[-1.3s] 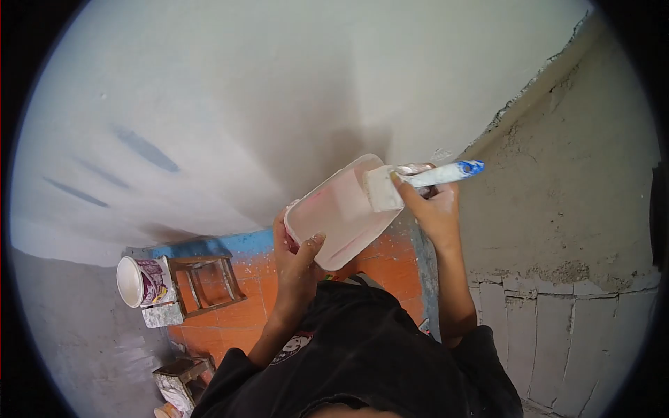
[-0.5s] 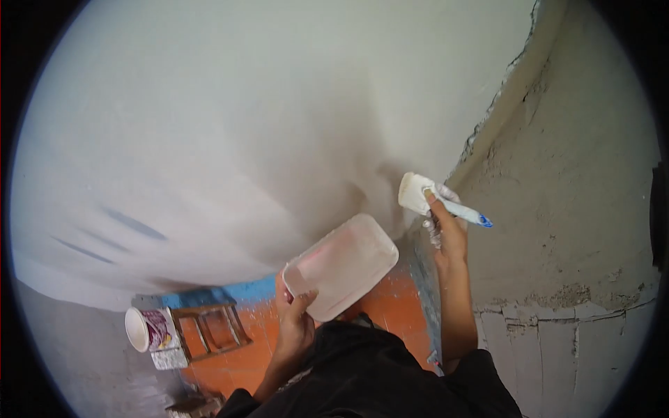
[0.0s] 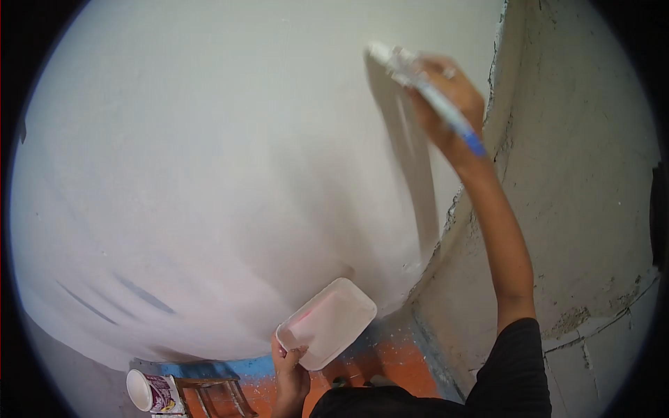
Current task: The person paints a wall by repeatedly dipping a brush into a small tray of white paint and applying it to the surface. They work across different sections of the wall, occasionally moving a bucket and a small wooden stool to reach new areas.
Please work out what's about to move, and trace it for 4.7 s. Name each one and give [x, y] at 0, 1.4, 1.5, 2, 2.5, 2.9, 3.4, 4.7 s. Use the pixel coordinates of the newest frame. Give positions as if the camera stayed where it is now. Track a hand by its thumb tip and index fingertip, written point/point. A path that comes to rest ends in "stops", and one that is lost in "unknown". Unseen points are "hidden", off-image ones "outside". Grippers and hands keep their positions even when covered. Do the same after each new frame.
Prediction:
paintbrush with blue-tipped handle: [421, 86] [389, 140] [379, 198] [341, 32] outside [320, 199] [283, 134] [298, 250]
small white plastic paint tray: [327, 323] [360, 340] [357, 342] [334, 341] [320, 355] [316, 357] [315, 360] [293, 368]
left hand: [302, 348]/[290, 325] [340, 367]/[326, 351] [336, 368]/[322, 352] [313, 367]/[300, 350] [304, 382]/[288, 362] [297, 380]/[284, 364] [297, 388]/[282, 366] [280, 394]/[265, 377]
right hand: [410, 84]/[403, 65] [391, 128]/[380, 119] [381, 192]/[371, 185] [352, 29]/[333, 16] outside [333, 196]/[307, 191] [290, 125]/[263, 110] [305, 242]/[290, 234]

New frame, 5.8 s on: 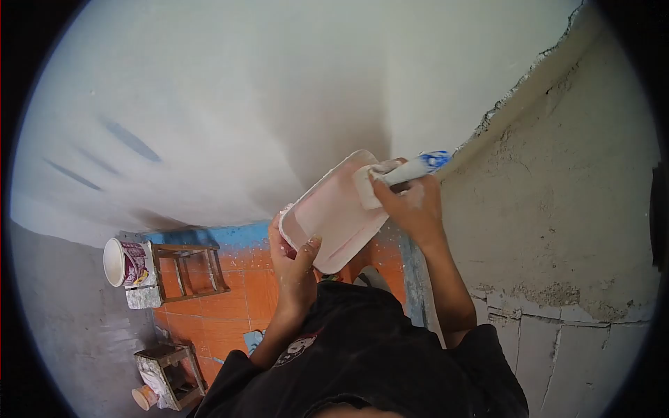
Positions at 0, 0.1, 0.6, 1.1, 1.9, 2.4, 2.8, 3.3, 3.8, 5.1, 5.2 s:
paintbrush with blue-tipped handle: [397, 176] [420, 176] [491, 162] [512, 134] [523, 57] [508, 51] hidden [505, 23] [463, 79] [411, 86] [408, 93]
small white plastic paint tray: [334, 211] [348, 209] [425, 196] [457, 193] [452, 184] [437, 186] [417, 184] [390, 195] [387, 201] [365, 210] [361, 212]
left hand: [315, 239]/[292, 208] [325, 237]/[300, 204] [406, 224]/[381, 187] [442, 217]/[416, 188] [437, 210]/[413, 185] [417, 210]/[396, 184] [396, 212]/[376, 185] [365, 223]/[346, 197] [363, 229]/[345, 203] [341, 245]/[322, 218] [339, 246]/[320, 219]
right hand: [375, 178]/[380, 169] [402, 171]/[402, 165] [489, 149]/[485, 148] [508, 126]/[505, 123] [525, 57]/[517, 38] [512, 50]/[503, 34] unknown

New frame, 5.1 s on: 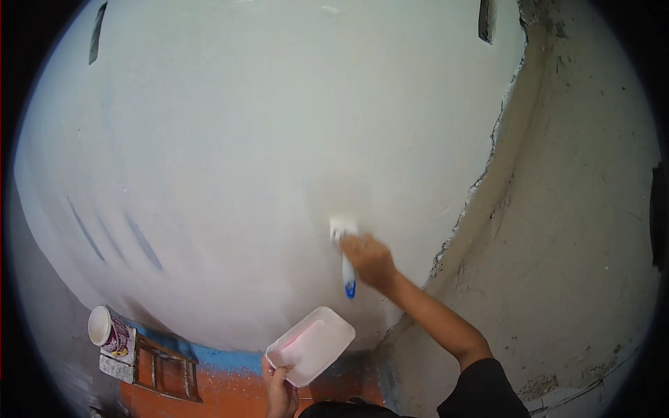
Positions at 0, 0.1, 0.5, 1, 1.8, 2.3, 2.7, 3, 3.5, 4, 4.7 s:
paintbrush with blue-tipped handle: [346, 253] [345, 258] [421, 27] [381, 110] outside [305, 133] [291, 125] [291, 131] [254, 192] [248, 32] [277, 285]
small white plastic paint tray: [310, 346] [307, 347] [313, 344] [317, 344] [316, 345] [283, 342] [263, 335] [256, 334] [254, 336] [251, 335] [237, 320]
left hand: [288, 368]/[278, 348] [286, 369]/[276, 349] [288, 360]/[282, 346] [291, 358]/[286, 343] [293, 364]/[282, 349] [257, 358]/[251, 342] [237, 346]/[235, 331] [231, 345]/[230, 330] [230, 348]/[227, 331] [227, 349]/[224, 330] [216, 333]/[212, 315]
right hand: [352, 251]/[341, 238] [353, 261]/[341, 248] [411, 37]/[406, 23] [380, 116]/[371, 99] outside [319, 140]/[296, 124] [300, 115]/[286, 104] [294, 140]/[278, 121] [261, 185]/[245, 174] [253, 41]/[240, 22] [259, 282]/[264, 273]

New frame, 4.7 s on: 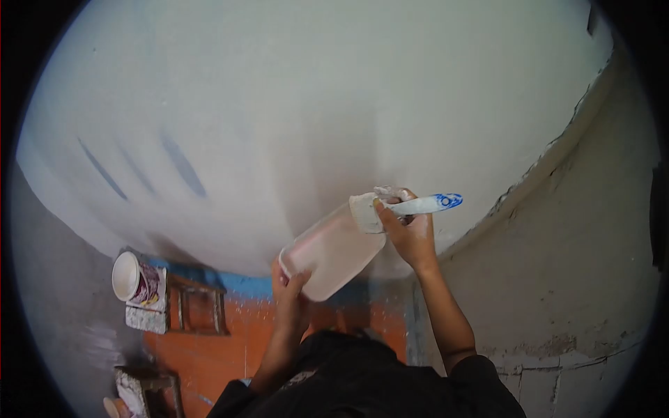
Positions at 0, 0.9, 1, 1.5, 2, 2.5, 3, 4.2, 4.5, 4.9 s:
paintbrush with blue-tipped handle: [397, 209] [472, 254] [485, 256] [518, 254] [577, 174] [530, 179] [531, 167] [568, 109] [551, 143] [540, 130]
small white plastic paint tray: [331, 251] [412, 264] [425, 263] [468, 263] [480, 259] [481, 259] [477, 257] [469, 261] [455, 259] [441, 255]
left hand: [307, 270]/[293, 248] [396, 279]/[379, 251] [410, 277]/[392, 249] [454, 276]/[439, 251] [468, 276]/[454, 254] [469, 275]/[456, 254] [463, 274]/[450, 254] [454, 279]/[440, 259] [438, 277]/[424, 257] [423, 277]/[407, 254]
right hand: [378, 205]/[378, 194] [466, 245]/[466, 240] [480, 245]/[479, 243] [517, 244]/[515, 242] [568, 166]/[573, 157] [533, 179]/[530, 168] [534, 164]/[531, 154] [569, 105]/[567, 92] [547, 139]/[545, 124] [541, 127]/[539, 113]

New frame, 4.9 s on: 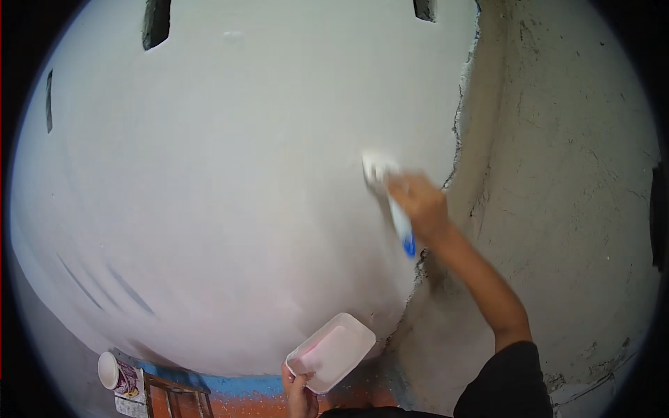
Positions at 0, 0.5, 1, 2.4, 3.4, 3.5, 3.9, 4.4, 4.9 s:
paintbrush with blue-tipped handle: [392, 199] [392, 59] [368, 142] [349, 303] [369, 360] [379, 358] [403, 344] [405, 317] [364, 320]
small white plastic paint tray: [330, 352] [310, 363] [294, 374] [288, 381] [316, 388] [317, 387] [335, 379] [323, 362] [271, 345]
left hand: [309, 375]/[297, 355] [288, 385]/[278, 363] [272, 395]/[263, 375] [268, 403]/[256, 384] [300, 407]/[282, 384] [302, 406]/[284, 383] [315, 402]/[301, 379] [300, 380]/[292, 362] [244, 353]/[248, 336]
right hand: [395, 193]/[382, 181] [382, 65]/[373, 48] [358, 149]/[349, 130] [336, 308]/[336, 295] [353, 359]/[355, 350] [364, 356]/[367, 347] [391, 339]/[394, 333] [400, 308]/[404, 302] [367, 309]/[371, 311]

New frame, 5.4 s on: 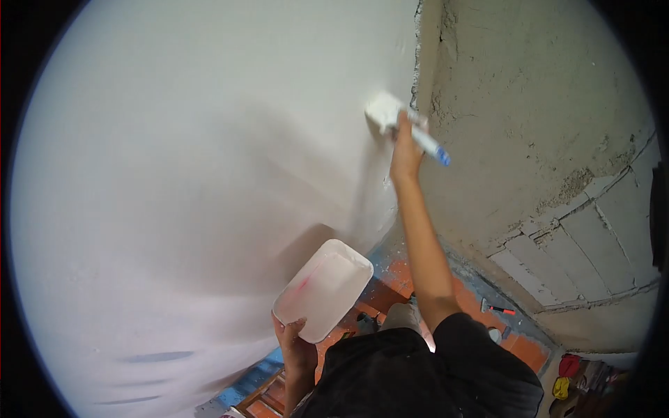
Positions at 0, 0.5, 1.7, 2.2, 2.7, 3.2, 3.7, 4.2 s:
paintbrush with blue-tipped handle: [406, 126] [407, 96] [400, 126] [391, 183] [386, 197] [376, 148] [406, 215] [377, 267]
small white plastic paint tray: [323, 291] [324, 297] [332, 291] [332, 295] [326, 292] [327, 295] [333, 299] [355, 309]
left hand: [302, 321]/[290, 295] [302, 326]/[291, 300] [308, 322]/[297, 294] [308, 326]/[297, 298] [307, 325]/[294, 299] [310, 330]/[296, 304] [321, 335]/[297, 312] [348, 338]/[320, 313]
right hand: [405, 112]/[406, 113] [396, 82]/[401, 85] [389, 112]/[400, 109] [385, 174]/[399, 170] [383, 185]/[389, 184] [371, 130]/[376, 130] [391, 205]/[398, 207] [364, 268]/[377, 262]

